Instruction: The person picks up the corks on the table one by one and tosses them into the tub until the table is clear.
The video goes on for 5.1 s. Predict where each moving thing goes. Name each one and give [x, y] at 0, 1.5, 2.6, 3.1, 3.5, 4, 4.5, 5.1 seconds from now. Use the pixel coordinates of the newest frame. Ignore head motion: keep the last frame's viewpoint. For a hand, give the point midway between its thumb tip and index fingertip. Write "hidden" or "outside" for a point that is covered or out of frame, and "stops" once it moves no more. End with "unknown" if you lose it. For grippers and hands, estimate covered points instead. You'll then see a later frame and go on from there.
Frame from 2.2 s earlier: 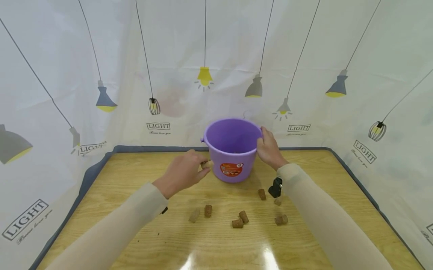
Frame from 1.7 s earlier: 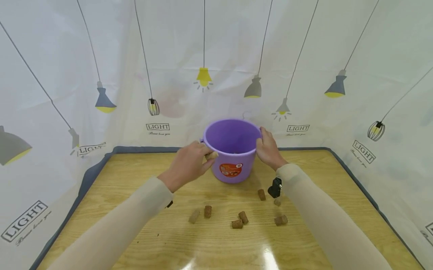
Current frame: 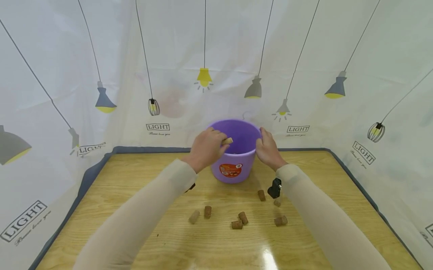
left hand: [228, 144] [221, 143] [213, 155] [210, 163] [206, 168] [203, 175] [201, 186] [201, 199]

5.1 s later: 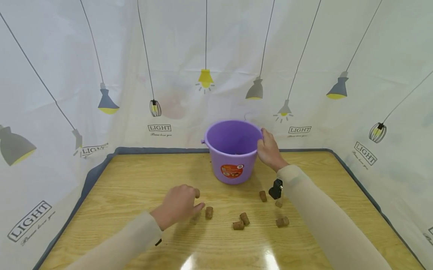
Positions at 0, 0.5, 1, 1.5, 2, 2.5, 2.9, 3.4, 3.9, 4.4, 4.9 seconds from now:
light tan cork: [195, 218] hidden hidden hidden [199, 209] [201, 200] [203, 192] [208, 181] [212, 170] [217, 161] [221, 151]
left hand: [202, 199] [199, 209] [196, 212] [196, 213] [196, 207] [202, 199] [208, 191] [212, 181] [216, 170] [220, 162] [223, 154]

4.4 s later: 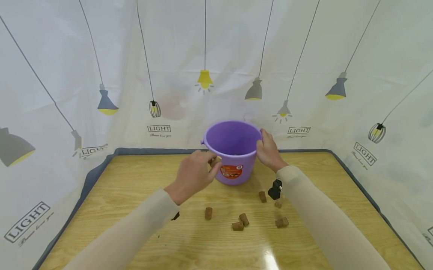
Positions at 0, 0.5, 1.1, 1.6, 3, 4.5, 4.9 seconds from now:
light tan cork: [216, 161] [220, 152] [224, 146] [225, 142] hidden hidden hidden
left hand: [219, 163] [222, 154] [228, 148] [229, 145] [228, 143] [218, 163] [216, 170]

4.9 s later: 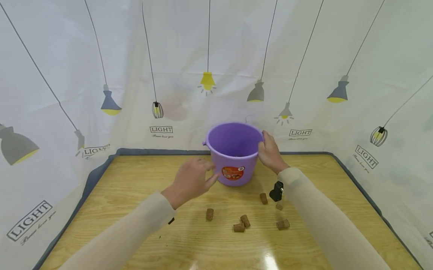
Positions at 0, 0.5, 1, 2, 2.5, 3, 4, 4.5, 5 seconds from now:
dark brown cork: [210, 214] [210, 214] [210, 214] [210, 214] [210, 213] [210, 212] [214, 202] [217, 192] [221, 180]
left hand: [218, 171] [216, 181] [214, 194] [207, 210] [209, 212] [209, 211] [215, 204] [219, 195] [223, 183]

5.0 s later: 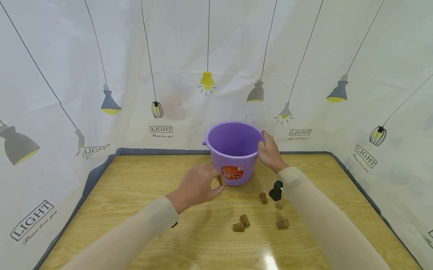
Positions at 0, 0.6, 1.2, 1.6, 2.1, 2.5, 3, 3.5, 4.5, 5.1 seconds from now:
dark brown cork: [221, 180] [228, 164] [231, 153] [233, 145] [234, 142] [234, 142] hidden hidden hidden hidden
left hand: [223, 183] [228, 167] [231, 157] [234, 149] [235, 146] [235, 146] [234, 143] [228, 139] [214, 131] [213, 131]

